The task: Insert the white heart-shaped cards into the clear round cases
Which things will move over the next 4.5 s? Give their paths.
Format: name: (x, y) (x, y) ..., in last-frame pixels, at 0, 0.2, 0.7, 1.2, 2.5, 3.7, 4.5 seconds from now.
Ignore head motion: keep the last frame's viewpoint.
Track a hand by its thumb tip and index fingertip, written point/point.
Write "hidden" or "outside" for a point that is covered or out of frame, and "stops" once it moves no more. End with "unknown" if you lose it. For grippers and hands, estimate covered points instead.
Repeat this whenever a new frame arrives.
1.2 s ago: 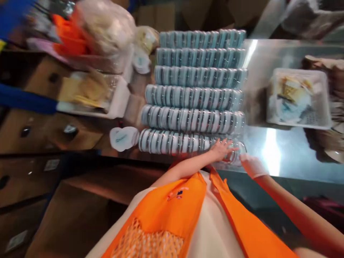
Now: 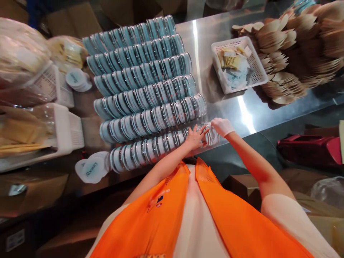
right hand: (215, 125)/(214, 125) (215, 148)/(215, 149) (214, 133)/(212, 132) (211, 125)/(211, 127) (223, 161)/(224, 158) (207, 122)/(207, 122) (213, 146)/(211, 145)

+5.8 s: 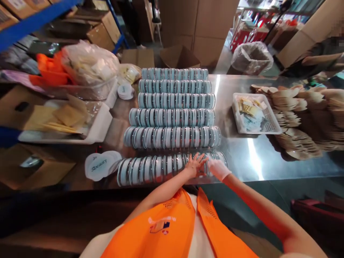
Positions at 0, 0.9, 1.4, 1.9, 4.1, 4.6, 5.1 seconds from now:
left hand: (206, 175)/(208, 159) (193, 174)/(194, 160) (192, 173)/(195, 160) (193, 173)/(195, 161) (171, 175)/(174, 162) (157, 174)/(160, 161) (157, 176)/(162, 164)
right hand: (211, 167)/(209, 167) (201, 156)/(199, 155) (200, 154)/(201, 154) (199, 182)/(199, 183) (180, 169)/(182, 168) (173, 166)/(172, 164) (174, 155)/(175, 156)

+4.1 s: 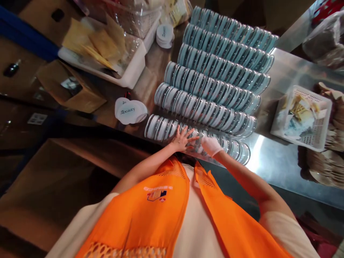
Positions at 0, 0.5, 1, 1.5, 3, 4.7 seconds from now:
left hand: (192, 147)/(198, 137) (181, 141)/(186, 131) (179, 143)/(187, 134) (180, 143)/(188, 134) (166, 140)/(176, 130) (163, 138)/(172, 129)
right hand: (201, 145)/(202, 144) (198, 140)/(195, 137) (199, 130)/(200, 131) unknown

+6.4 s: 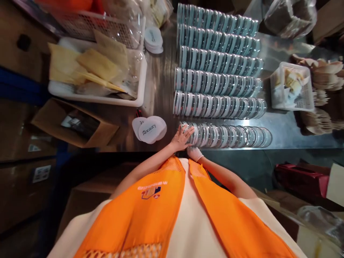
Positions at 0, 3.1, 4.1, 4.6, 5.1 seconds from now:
stack of white heart-shaped cards: (150, 129) (149, 128) (178, 139) (166, 134) (154, 127)
left hand: (192, 144)/(195, 130) (143, 135)/(141, 135) (170, 136)/(165, 130) (154, 129)/(151, 132) (155, 131)/(153, 130)
right hand: (190, 151)/(190, 151) (153, 122)/(154, 117) (185, 135)/(185, 127) (172, 130)/(170, 127) (157, 123)/(160, 121)

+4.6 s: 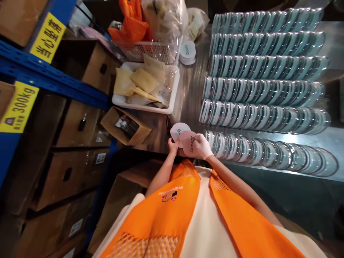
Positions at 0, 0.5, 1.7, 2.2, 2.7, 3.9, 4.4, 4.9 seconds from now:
stack of white heart-shaped cards: (189, 143) (180, 135) (260, 178) (328, 204) (326, 193) (294, 167) (295, 167) (295, 169)
single white heart-shaped card: hidden hidden hidden hidden hidden outside (315, 175) hidden
left hand: (178, 136)/(176, 138) (179, 138)/(178, 137) (267, 165)/(254, 159) (343, 198)/(322, 182) (339, 188)/(308, 174) (296, 160)/(282, 152) (297, 162)/(283, 154) (298, 163)/(285, 156)
right hand: (195, 140)/(194, 136) (182, 131)/(185, 129) (279, 188)/(265, 178) outside/(328, 194) outside/(335, 183) outside (323, 179)/(311, 175) (311, 177)/(298, 178)

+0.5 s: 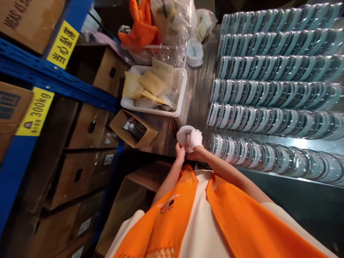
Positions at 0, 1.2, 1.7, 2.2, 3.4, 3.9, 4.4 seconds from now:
stack of white heart-shaped cards: (187, 138) (276, 188) outside outside (312, 175) (313, 176) (313, 178)
single white heart-shaped card: hidden hidden hidden hidden outside (335, 185) hidden
left hand: (186, 142)/(184, 140) (284, 174)/(268, 166) outside outside/(329, 184) (314, 168)/(297, 159) (316, 170)/(299, 160) (317, 171)/(301, 162)
right hand: (189, 134)/(192, 132) (298, 200)/(280, 187) outside outside outside outside/(331, 184) (331, 187)/(314, 187)

